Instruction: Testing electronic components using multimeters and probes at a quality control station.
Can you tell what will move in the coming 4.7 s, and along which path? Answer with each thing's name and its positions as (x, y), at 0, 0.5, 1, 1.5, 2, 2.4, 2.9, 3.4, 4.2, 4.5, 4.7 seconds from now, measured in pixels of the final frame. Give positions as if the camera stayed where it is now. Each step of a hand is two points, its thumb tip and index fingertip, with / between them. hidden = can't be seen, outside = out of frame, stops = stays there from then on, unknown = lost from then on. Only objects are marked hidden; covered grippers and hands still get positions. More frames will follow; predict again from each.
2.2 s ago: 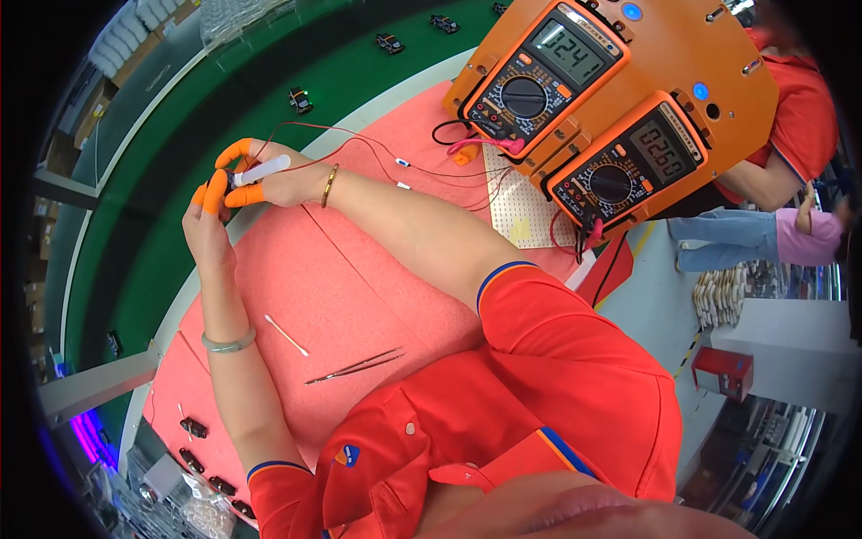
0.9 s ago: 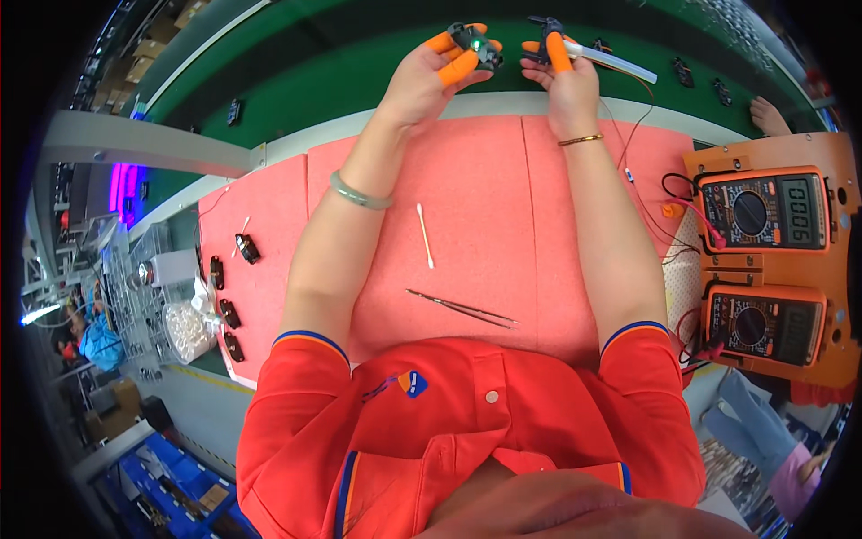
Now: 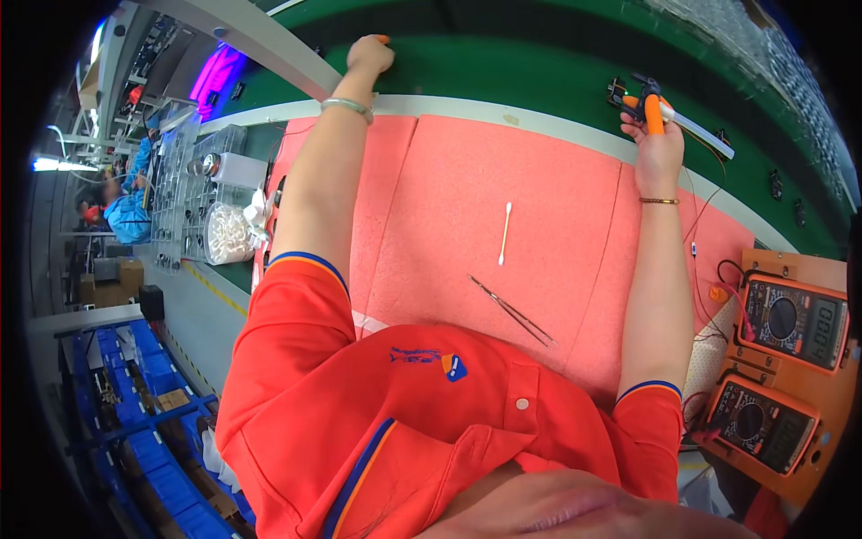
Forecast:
black test probe with white tube and wires: (648, 97) (609, 95) (631, 92) (615, 79) (627, 86) (637, 90) (607, 83) (619, 92) (666, 98) (663, 95) (632, 80)
small black electronic module: (453, 59) (593, 99) (614, 93) (665, 103) (676, 130) (679, 133) (648, 129) (615, 93) (619, 83) (612, 95) (634, 103)
small black electronic module: hidden (322, 55) (322, 55) (430, 44) (599, 72) (623, 93) (623, 111) (607, 84) (658, 97) (658, 97) (644, 112)
left hand: (393, 54)/(385, 46) (587, 66)/(582, 86) (441, 20)/(420, 19) (353, 40)/(346, 37) (551, 63)/(548, 45) (576, 86)/(578, 72) (585, 96)/(590, 86) (589, 88)/(587, 78) (599, 72)/(610, 60) (606, 88)/(604, 65) (608, 87)/(606, 72)
right hand: (650, 102)/(640, 93) (614, 101)/(610, 86) (622, 100)/(629, 83) (609, 93)/(616, 77) (620, 98)/(622, 87) (631, 99)/(631, 94) (614, 96)/(606, 90) (620, 97)/(612, 88) (669, 103)/(665, 93) (667, 102)/(666, 92) (631, 94)/(637, 84)

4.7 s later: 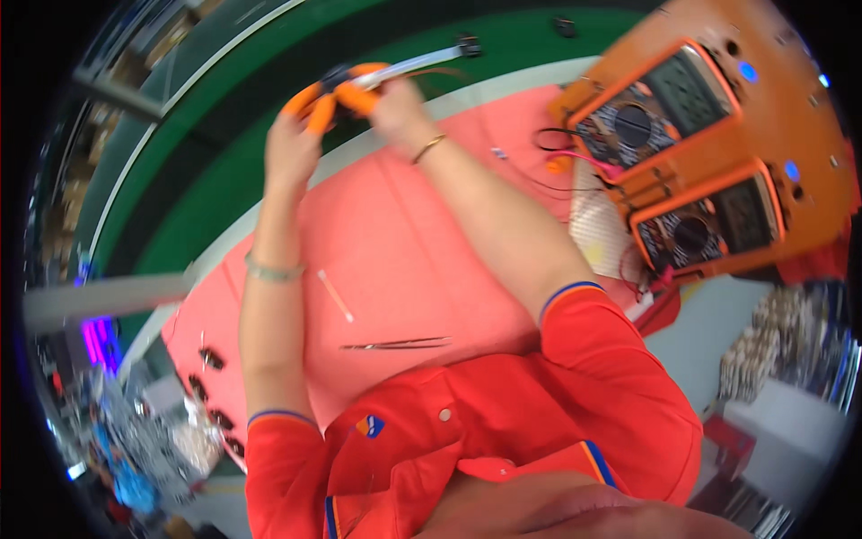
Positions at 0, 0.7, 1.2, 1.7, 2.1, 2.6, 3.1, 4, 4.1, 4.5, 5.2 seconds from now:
black test probe with white tube and wires: (338, 80) (315, 107) (381, 70) (384, 67) (370, 70) (310, 122) (341, 212) (385, 218) (394, 215) (454, 244) (454, 265)
small black electronic module: (356, 94) (433, 60) (496, 42) (496, 42) (496, 42) hidden hidden hidden hidden hidden hidden
small black electronic module: (345, 105) (326, 134) (293, 115) (319, 106) (336, 97) (336, 97) (336, 97) hidden hidden hidden hidden
small black electronic module: (211, 358) (211, 358) (211, 358) (211, 358) (211, 358) (217, 348) (326, 220) (377, 224) (387, 221) (382, 222) (408, 235)
left hand: (327, 104)/(322, 90) (309, 127)/(306, 113) (292, 117)/(303, 99) (331, 100)/(325, 106) (233, 260)/(215, 254) (228, 347)/(211, 333) (330, 235)/(328, 204) (388, 244)/(376, 190) (394, 239)/(383, 191) (381, 230)/(369, 189) (397, 239)/(395, 197)
right hand: (344, 92)/(347, 76) (324, 117)/(325, 105) (389, 67)/(384, 62) (392, 62)/(387, 59) (387, 65)/(375, 63) (331, 113)/(318, 110) (351, 200)/(343, 172) (407, 202)/(391, 187) (412, 201)/(399, 186) (476, 222)/(471, 212) (607, 240)/(605, 230)

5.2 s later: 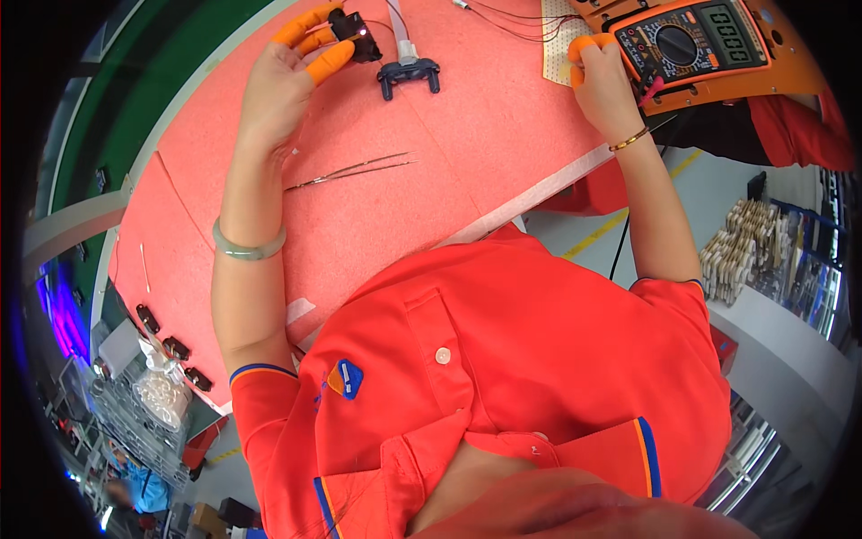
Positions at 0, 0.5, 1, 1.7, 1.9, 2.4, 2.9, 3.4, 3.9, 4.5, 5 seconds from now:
small black electronic module: (354, 36) (362, 47) (378, 52) (391, 59) (394, 53) (367, 55) (269, 93) (131, 445) (150, 452) (152, 446) hidden
left hand: (341, 49)/(337, 13) (355, 50)/(343, 11) (376, 62)/(367, 18) (395, 68)/(394, 22) (395, 68)/(392, 28) (404, 70)/(395, 10) (302, 100)/(295, 46) (130, 433)/(127, 441) (151, 444)/(149, 456) (154, 440)/(151, 451) (149, 445)/(146, 450)
right hand: (580, 67)/(577, 54) (566, 82)/(568, 67) (567, 81)/(562, 63) (561, 75)/(554, 56) (473, 54)/(494, 28) (414, 35)/(433, 8) (372, 31)/outside outside (428, 4)/outside (415, 6)/outside (433, 4)/outside

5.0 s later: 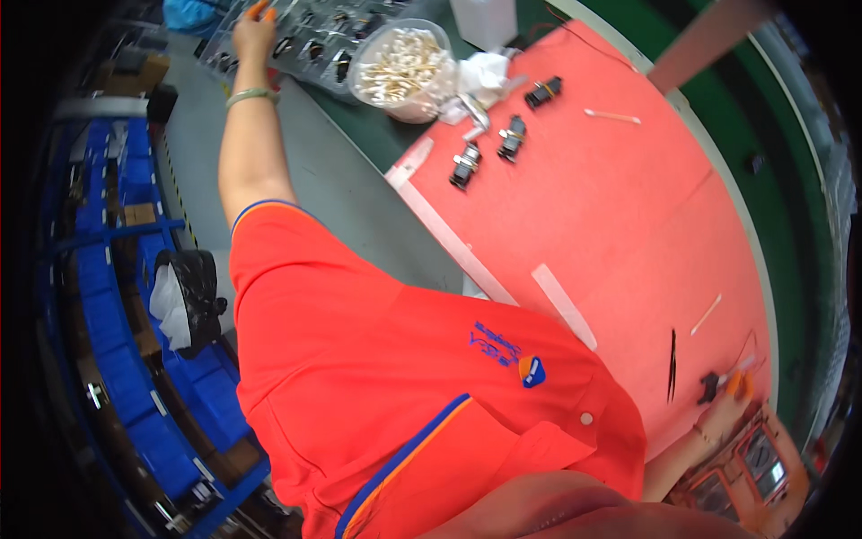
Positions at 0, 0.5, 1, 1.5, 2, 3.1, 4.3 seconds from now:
black test probe with white tube and wires: (710, 387) (710, 398) (794, 335) (806, 314) (796, 300) (801, 307) (796, 297)
small black electronic module: (754, 163) (754, 163) (769, 217) (776, 260) (775, 275) (782, 281) (777, 265)
small black electronic module: (667, 45) (667, 45) (667, 45) (667, 45) (667, 45) (763, 211) (762, 230)
left hand: (282, 8)/(272, 2) (752, 207)/(767, 191) (778, 231)/(773, 218) (793, 250)/(773, 255) (794, 263)/(778, 264) (787, 262)/(794, 252) (784, 266)/(782, 256)
right hand: (736, 376)/(742, 374) (725, 379)/(728, 383) (792, 342)/(793, 333) (798, 305)/(803, 305) (784, 290)/(784, 277) (792, 296)/(792, 285) (786, 288)/(788, 277)

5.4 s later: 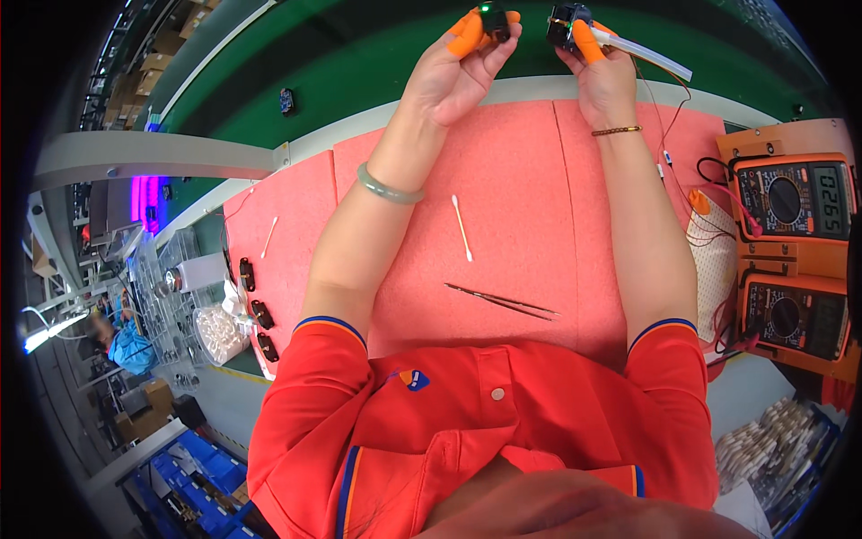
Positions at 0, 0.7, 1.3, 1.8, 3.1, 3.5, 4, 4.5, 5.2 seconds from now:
black test probe with white tube and wires: (576, 27) (570, 23) (538, 27) (503, 37) (579, 21) (574, 27) (573, 27) (516, 33) (567, 35)
small black electronic module: (560, 28) (555, 30) (544, 41) (508, 60) (488, 36) (494, 34) (504, 36) (567, 37) (679, 59)
small black electronic module: (287, 100) (299, 91) (518, 21) (517, 59) (558, 24) (559, 27) (571, 29) (566, 65) (502, 24)
left hand: (470, 28)/(492, 11) (291, 95)/(305, 78) (448, 30)/(457, 24) (471, 47)/(479, 40) (467, 35)/(470, 21) (476, 35)/(485, 18) (496, 30)/(485, 17) (486, 50)/(482, 40) (480, 34)/(490, 20)
right hand: (579, 30)/(579, 21) (572, 30)/(571, 21) (532, 39)/(540, 28) (518, 43)/(515, 42) (582, 25)/(577, 17) (581, 33)/(580, 24) (580, 33)/(581, 23) (519, 46)/(525, 39) (583, 40)/(578, 32)

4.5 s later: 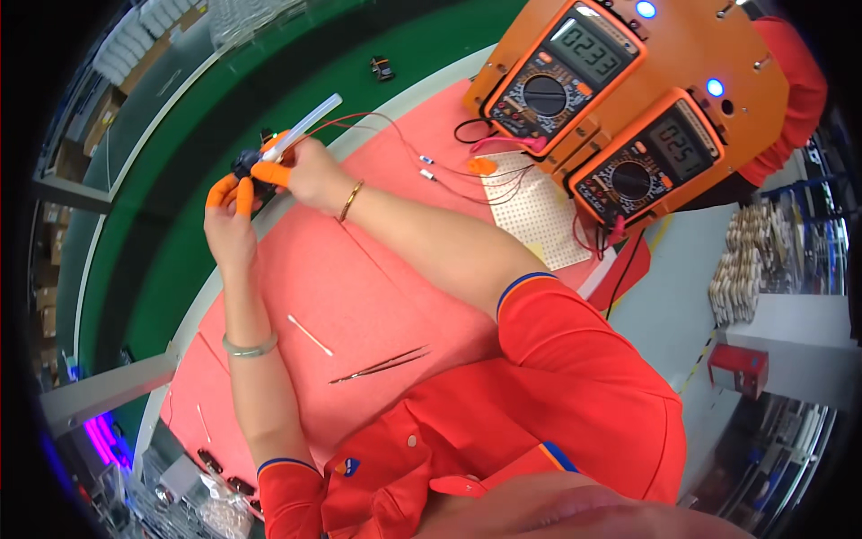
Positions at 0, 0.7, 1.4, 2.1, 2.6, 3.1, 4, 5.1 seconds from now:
black test probe with white tube and wires: (249, 163) (292, 127) (305, 116) (297, 207) (334, 272) (338, 269) (246, 197) (296, 206)
small black electronic module: (299, 125) (379, 72) (379, 72) hidden hidden hidden hidden hidden
small black electronic module: (259, 186) (231, 175) hidden hidden hidden hidden hidden hidden
small black electronic module: (210, 461) (210, 461) (210, 461) (205, 450) (196, 425) (268, 265) (247, 201) (285, 214)
left hand: (247, 185)/(243, 178) (224, 188)/(229, 166) (258, 156)/(247, 160) (213, 457)/(195, 448) (209, 436)/(186, 417) (274, 261)/(262, 230) (274, 202)/(259, 183) (288, 220)/(287, 206)
right hand: (260, 170)/(264, 158) (307, 120)/(304, 115) (314, 114)/(305, 109) (293, 193)/(294, 195) (468, 233)/(464, 216) (328, 244)/(339, 224) (268, 170)/(276, 146) (311, 161)/(321, 157)

